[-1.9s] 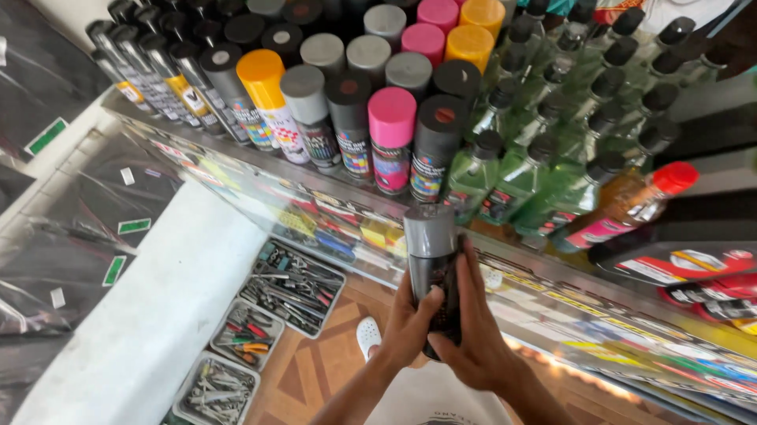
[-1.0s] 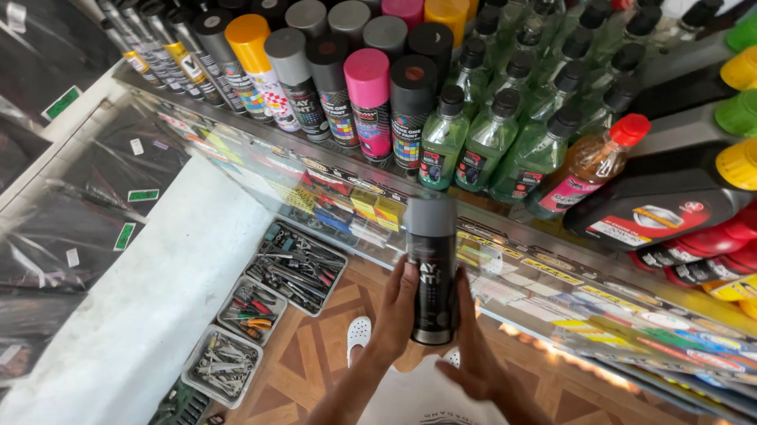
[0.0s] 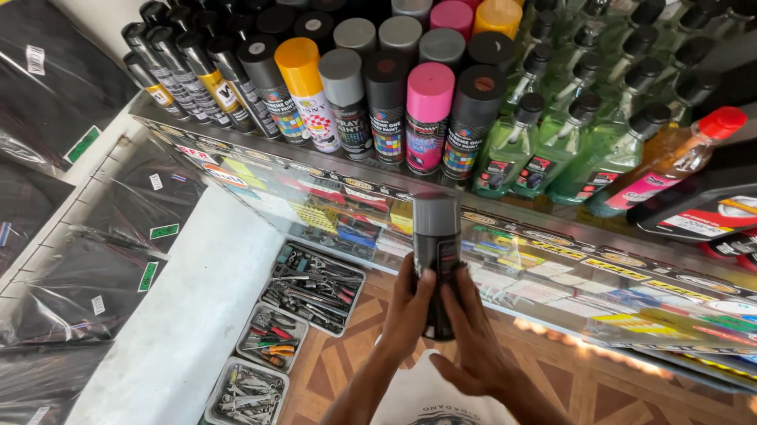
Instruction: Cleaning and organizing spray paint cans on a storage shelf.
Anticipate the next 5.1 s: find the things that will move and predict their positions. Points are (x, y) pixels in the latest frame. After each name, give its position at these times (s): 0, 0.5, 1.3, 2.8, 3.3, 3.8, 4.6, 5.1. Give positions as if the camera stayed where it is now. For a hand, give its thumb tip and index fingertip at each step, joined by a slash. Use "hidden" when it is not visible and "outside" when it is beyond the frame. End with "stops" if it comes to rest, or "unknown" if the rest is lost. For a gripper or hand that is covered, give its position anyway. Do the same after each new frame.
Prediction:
grey-capped black spray paint can: (438, 267) (426, 263) (461, 273) (484, 271) (497, 277) (493, 273) (469, 271) (479, 269)
dark wiping cloth: (451, 277) (445, 289) (478, 268) (511, 271) (527, 279) (520, 287) (486, 304) (487, 306)
left hand: (428, 273)/(433, 249) (421, 268)/(429, 252) (455, 285)/(460, 258) (474, 283)/(477, 259) (490, 291)/(486, 259) (491, 295)/(488, 262) (466, 297)/(460, 259) (464, 287)/(463, 257)
right hand: (435, 346)/(449, 282) (433, 358)/(442, 290) (458, 323)/(474, 249) (494, 328)/(507, 244) (505, 337)/(525, 252) (494, 346)/(524, 268) (469, 365)/(490, 296) (469, 366)/(491, 304)

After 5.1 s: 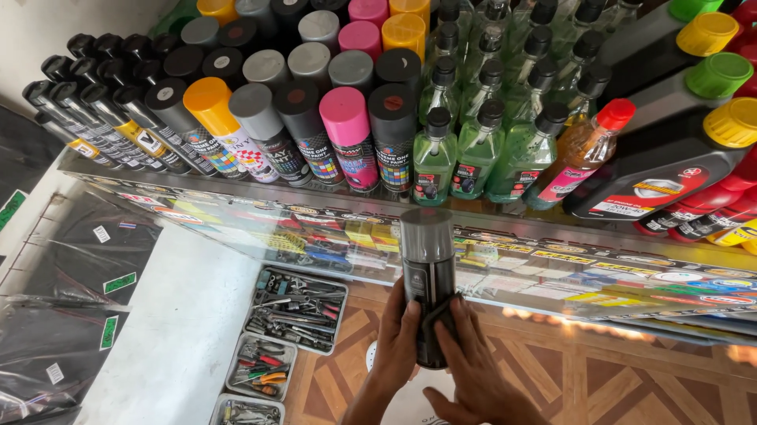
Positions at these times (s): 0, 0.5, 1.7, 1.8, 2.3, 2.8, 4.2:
grey-capped black spray paint can: (428, 287) (450, 295) (450, 296) (444, 294) (443, 301) (399, 280) (441, 326)
dark wiping cloth: (439, 325) (475, 309) (476, 287) (468, 286) (465, 287) (444, 348) (464, 284)
left hand: (415, 308)/(414, 275) (434, 318)/(430, 278) (440, 316)/(442, 277) (433, 312)/(433, 275) (432, 307)/(437, 274) (430, 292)/(403, 269) (457, 361)/(435, 312)
right hand: (427, 388)/(441, 323) (443, 382)/(468, 304) (461, 352)/(469, 260) (449, 360)/(464, 267) (457, 351)/(459, 259) (460, 400)/(431, 316) (433, 366)/(439, 298)

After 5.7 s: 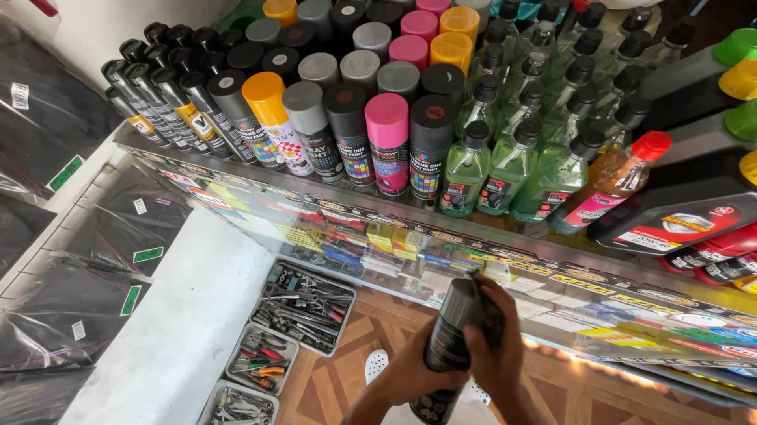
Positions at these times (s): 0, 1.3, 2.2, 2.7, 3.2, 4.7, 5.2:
grey-capped black spray paint can: (448, 348) (421, 298) (418, 297) (426, 285) (452, 304) (378, 257) (290, 0)
dark wiping cloth: (488, 313) (476, 326) (456, 311) (468, 349) (487, 334) (438, 250) hidden
left hand: (460, 380)/(456, 318) (445, 321)/(422, 279) (437, 313)/(424, 281) (448, 301)/(430, 269) (454, 322)/(456, 284) (379, 283)/(391, 227) (303, 66)/outside
right hand: (466, 330)/(485, 288) (491, 326)/(475, 324) (432, 360)/(443, 306) (488, 348)/(455, 327) (489, 366)/(470, 319) (469, 263)/(447, 241) outside

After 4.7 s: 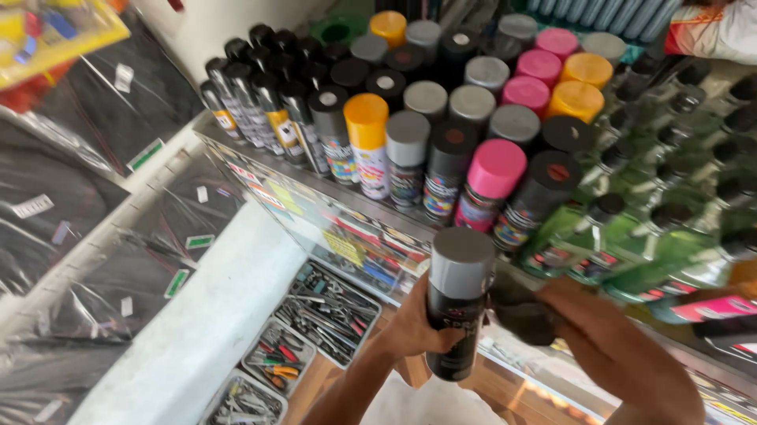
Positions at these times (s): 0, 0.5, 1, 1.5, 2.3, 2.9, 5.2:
grey-capped black spray paint can: (457, 305) (406, 10) outside (424, 4) (431, 47) (428, 52) (435, 63)
black-capped spray paint can: (458, 50) hidden hidden hidden (391, 42) (392, 44) (450, 172)
left hand: (456, 336)/(473, 272) (432, 98)/(463, 11) (441, 2)/outside (439, 51)/(428, 3) (396, 50)/(405, 18) (392, 57)/(401, 33) (445, 251)/(432, 167)
right hand: (557, 329)/(533, 298) (468, 11)/outside outside (432, 12)/outside (437, 79)/(450, 39) (447, 77)/(452, 48) (454, 188)/(452, 104)

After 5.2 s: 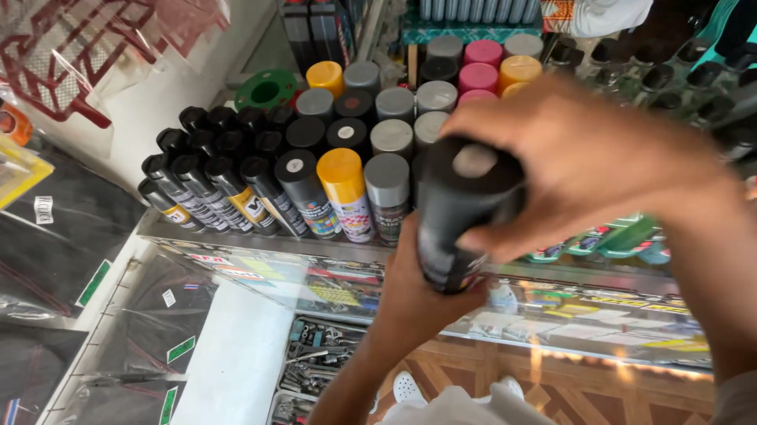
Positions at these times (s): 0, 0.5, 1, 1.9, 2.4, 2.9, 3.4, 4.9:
black-capped spray paint can: (461, 218) (457, 316) (545, 416) (558, 349) (558, 355) (557, 365) (569, 375) (559, 378)
dark wiping cloth: hidden hidden hidden (567, 318) (573, 320) (585, 370) (614, 393) (599, 411)
left hand: (481, 297)/(436, 217) (516, 366)/(482, 323) outside/(561, 412) (528, 367)/(536, 327) (529, 368)/(541, 326) (550, 379)/(537, 330) (566, 396)/(538, 340) (553, 387)/(541, 351)

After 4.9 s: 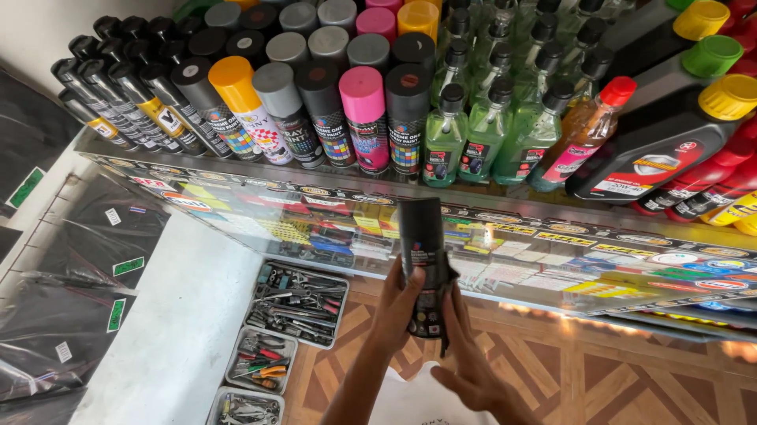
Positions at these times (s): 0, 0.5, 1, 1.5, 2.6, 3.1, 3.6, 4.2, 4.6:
black-capped spray paint can: (425, 267) (420, 265) (420, 259) (428, 267) (428, 259) (420, 257) (416, 251) (408, 261) (453, 301)
dark wiping cloth: (447, 289) (437, 304) (434, 312) (437, 257) (443, 257) (443, 249) (452, 327) (450, 342) (464, 221)
left hand: (418, 273)/(425, 253) (417, 270)/(421, 247) (412, 265)/(415, 248) (413, 271)/(427, 260) (419, 255)/(428, 244) (423, 258)/(426, 249) (439, 267)/(417, 241) (430, 277)/(413, 252) (463, 329)/(458, 292)
right hand: (432, 361)/(442, 289) (432, 372)/(433, 304) (430, 370)/(424, 303) (429, 333)/(434, 264) (440, 340)/(444, 270) (445, 330)/(443, 259) (488, 350)/(440, 293) (484, 343)/(445, 314) (479, 310)/(466, 233)

